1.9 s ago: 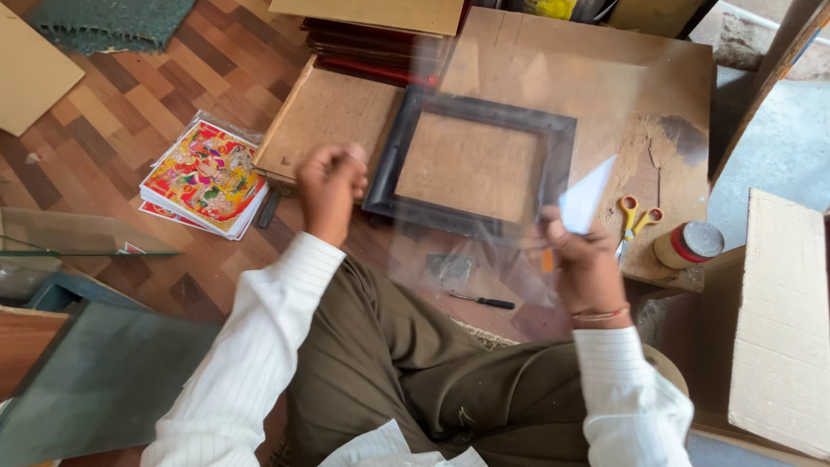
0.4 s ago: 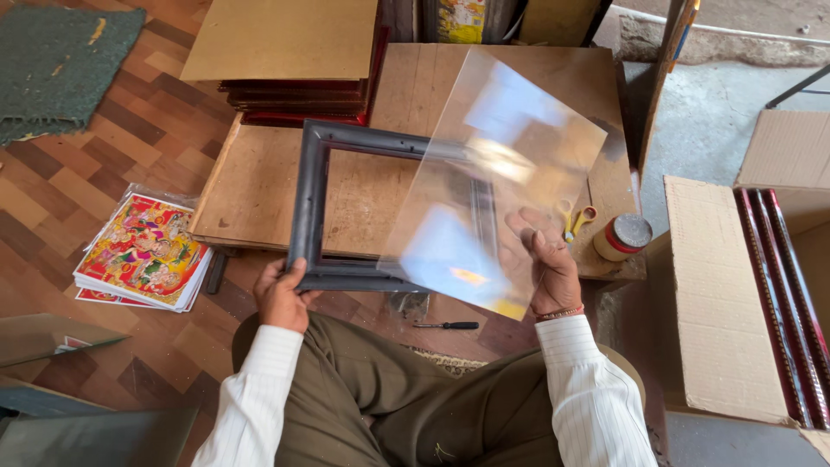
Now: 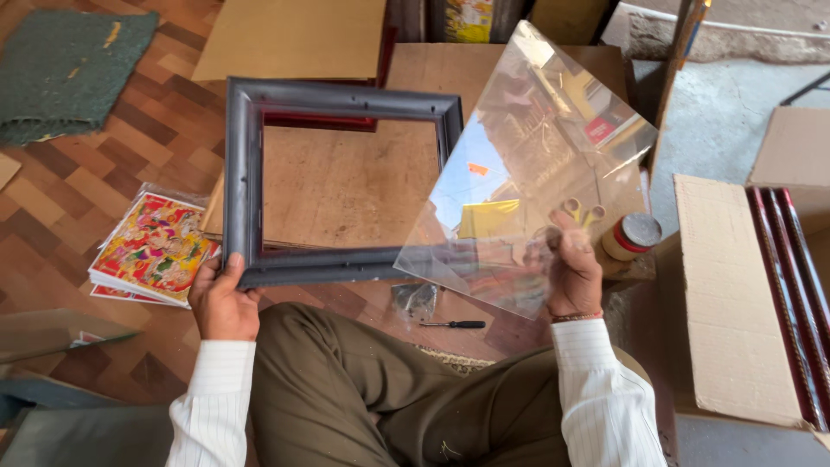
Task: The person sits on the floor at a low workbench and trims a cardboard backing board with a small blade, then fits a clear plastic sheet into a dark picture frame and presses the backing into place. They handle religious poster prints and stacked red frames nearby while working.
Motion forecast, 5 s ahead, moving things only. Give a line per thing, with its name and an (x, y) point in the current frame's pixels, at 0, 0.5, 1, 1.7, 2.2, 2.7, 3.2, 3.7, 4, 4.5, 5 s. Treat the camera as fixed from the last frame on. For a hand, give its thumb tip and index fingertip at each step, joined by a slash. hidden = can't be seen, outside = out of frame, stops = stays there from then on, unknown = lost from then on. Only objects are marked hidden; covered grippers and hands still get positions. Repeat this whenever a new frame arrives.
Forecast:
dark picture frame: (344, 182) (314, 45) (322, 54) (299, 64) stops
clear plastic sheet: (525, 175) (531, 183) (473, 192) (468, 219) (417, 198) (418, 207) (417, 217) (419, 207) stops
small powder jar with red band and grey lid: (630, 237) (630, 237) (630, 237) (630, 237) (630, 237) (630, 237) (630, 237) (643, 225) (507, 192) (473, 183) (620, 174)
left hand: (234, 257)/(229, 253) (228, 110)/(235, 111) (225, 115)/(245, 121) (404, 193)/(421, 196) (340, 182)/(362, 183) (372, 234)/(373, 218) (411, 271)/(406, 240) (420, 257)/(416, 232) (406, 228)/(397, 215) (379, 213)/(376, 211) (387, 228)/(370, 183)
right hand: (567, 241)/(558, 223) (568, 234)/(559, 218) (527, 238)/(518, 220) (519, 252)/(518, 236) (494, 235)/(488, 214) (460, 265)/(451, 230) (618, 229)/(667, 210) (629, 222)/(679, 209) (526, 211)/(522, 172) (497, 204)/(486, 165) (616, 179)/(655, 163)

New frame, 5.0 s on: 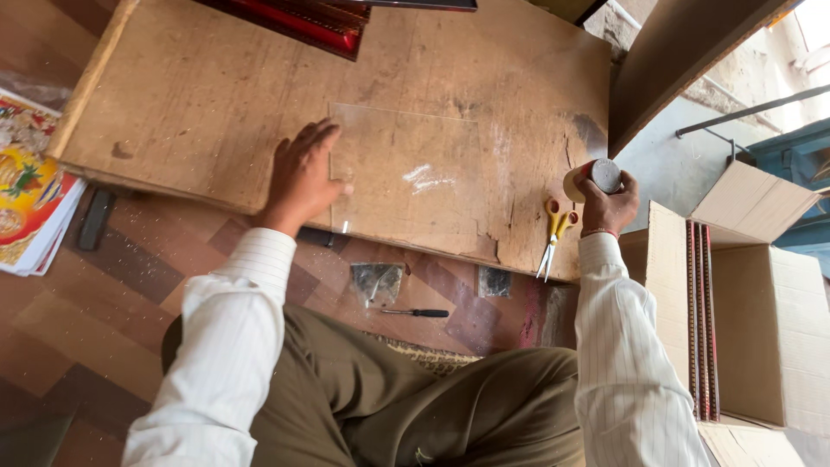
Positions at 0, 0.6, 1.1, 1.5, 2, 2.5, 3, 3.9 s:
left hand: (349, 187)/(335, 125) (338, 204)/(340, 121) stops
right hand: (580, 180)/(613, 172) (380, 233)/(411, 173) (367, 228)/(396, 160) (386, 203)/(424, 149) (359, 230)/(394, 156) (351, 208)/(389, 144) (348, 174)/(376, 126) (412, 148)/(453, 121)

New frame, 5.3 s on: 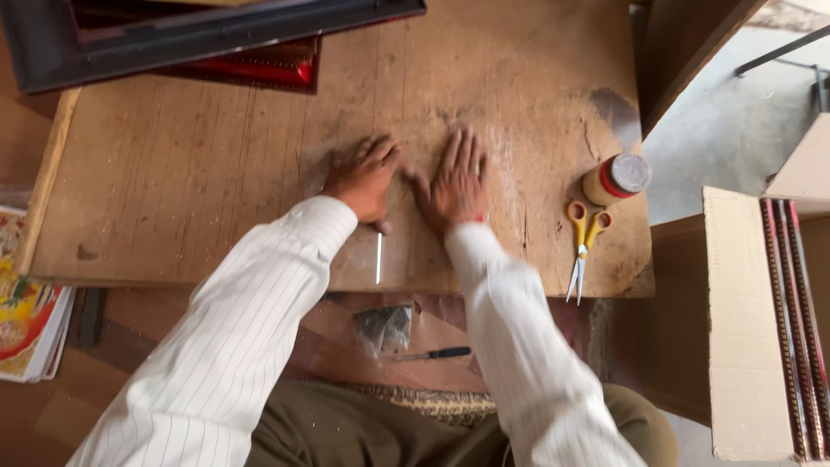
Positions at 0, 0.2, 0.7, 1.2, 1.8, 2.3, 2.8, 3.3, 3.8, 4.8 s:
left hand: (387, 230)/(398, 149) (388, 232)/(398, 147) (387, 224)/(397, 142) (387, 231)/(399, 144) (325, 220)/(346, 151) (322, 219)/(345, 150) (328, 217)/(347, 147) (336, 218)/(346, 144) (340, 218)/(310, 133) (328, 206)/(309, 134)
right hand: (409, 170)/(463, 137) (414, 203)/(465, 172) (432, 249)/(489, 217) (416, 166)/(463, 134) (439, 254)/(489, 215) (388, 303)/(429, 233) (396, 304)/(451, 233) (406, 225)/(465, 168) (357, 200)/(406, 134) (316, 257)/(322, 161)

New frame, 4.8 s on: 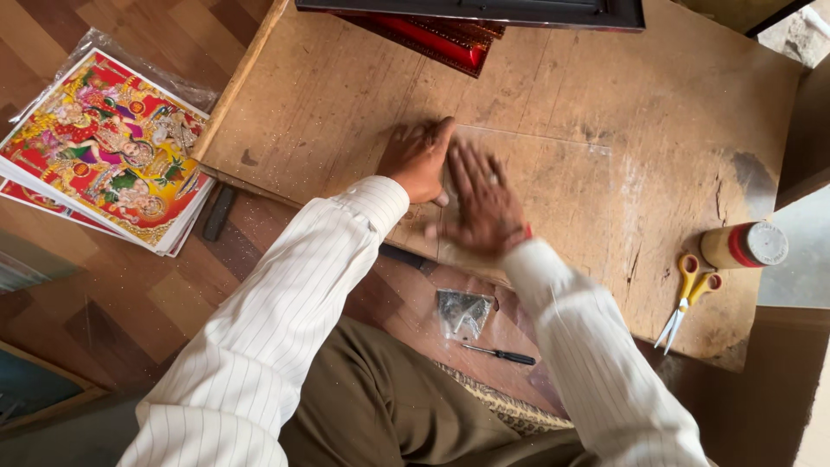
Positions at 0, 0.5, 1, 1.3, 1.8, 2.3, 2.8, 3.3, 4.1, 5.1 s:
left hand: (439, 188)/(447, 116) (427, 179)/(447, 116) (444, 206)/(448, 117) (442, 202)/(448, 120) (440, 202)/(447, 122) (423, 160)/(448, 128) (439, 156)/(447, 127) (443, 145)/(455, 114) (436, 151)/(447, 131) (439, 179)/(443, 112)
right hand: (423, 231)/(454, 145) (414, 210)/(456, 125) (528, 167)/(596, 135) (443, 175)/(472, 127) (477, 170)/(516, 129) (414, 253)/(446, 191) (401, 212)/(451, 153) (412, 180)/(457, 128) (403, 217)/(453, 162) (437, 288)/(450, 237)

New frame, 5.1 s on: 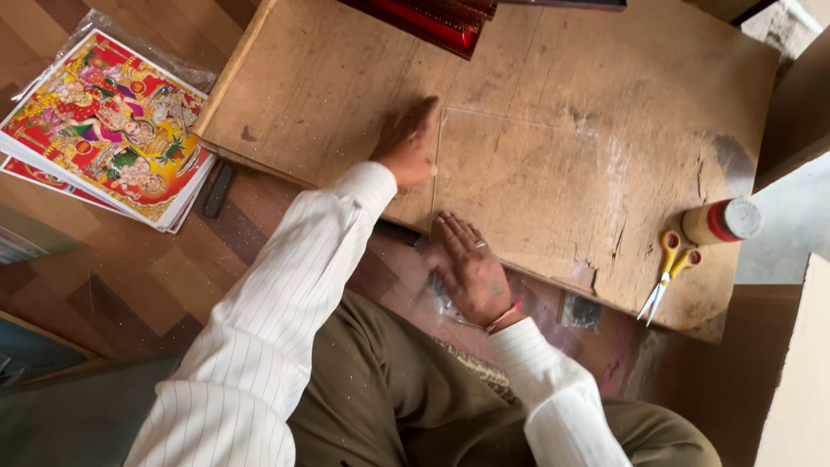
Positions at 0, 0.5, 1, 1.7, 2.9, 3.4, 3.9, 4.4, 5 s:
left hand: (433, 162)/(436, 96) (447, 191)/(438, 101) (443, 193)/(442, 104) (426, 198)/(451, 100) (426, 195)/(454, 112) (428, 195)/(453, 117) (432, 181)/(456, 102) (437, 180)/(455, 94) (432, 187)/(449, 104)
right hand: (429, 263)/(442, 215) (450, 183)/(453, 144) (450, 189)/(453, 145) (448, 158)/(473, 118) (546, 201)/(603, 180) (497, 168)/(545, 129) (420, 192)/(450, 141) (451, 222)/(471, 178) (520, 162)/(563, 127)

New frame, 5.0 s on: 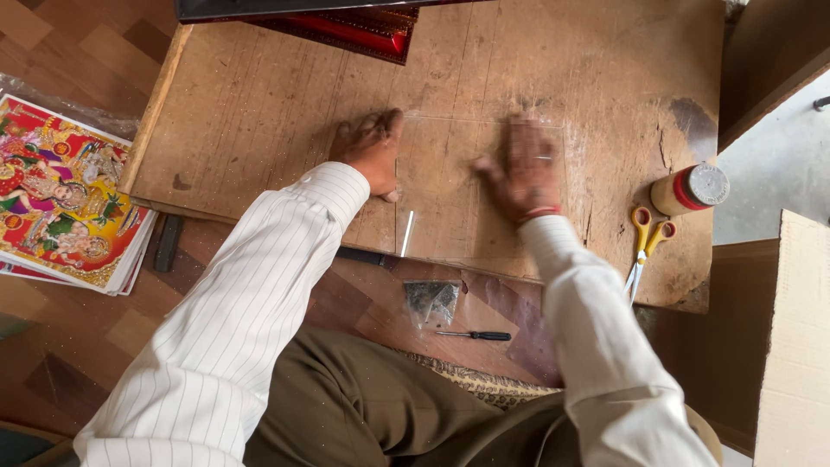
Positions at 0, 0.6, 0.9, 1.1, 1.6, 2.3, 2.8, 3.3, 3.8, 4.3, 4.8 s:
clear plastic sheet: (481, 192) (481, 192) (481, 192) (481, 192) (481, 192) (481, 192) (481, 192) (481, 192) (480, 180) (472, 179) (532, 141)
left hand: (394, 197)/(396, 109) (386, 188)/(392, 106) (386, 196)/(389, 107) (388, 192)/(389, 106) (388, 182)/(385, 114) outside outside outside (391, 200)/(385, 210) (391, 220)/(387, 211) (396, 207)/(389, 191)
right hand: (479, 157)/(517, 113) (360, 257)/(403, 191) (476, 192)/(526, 150) (531, 198)/(580, 163) outside outside outside/(703, 453) outside/(788, 453) (574, 222)/(573, 215) (544, 214)/(563, 208) (603, 203)/(589, 207)

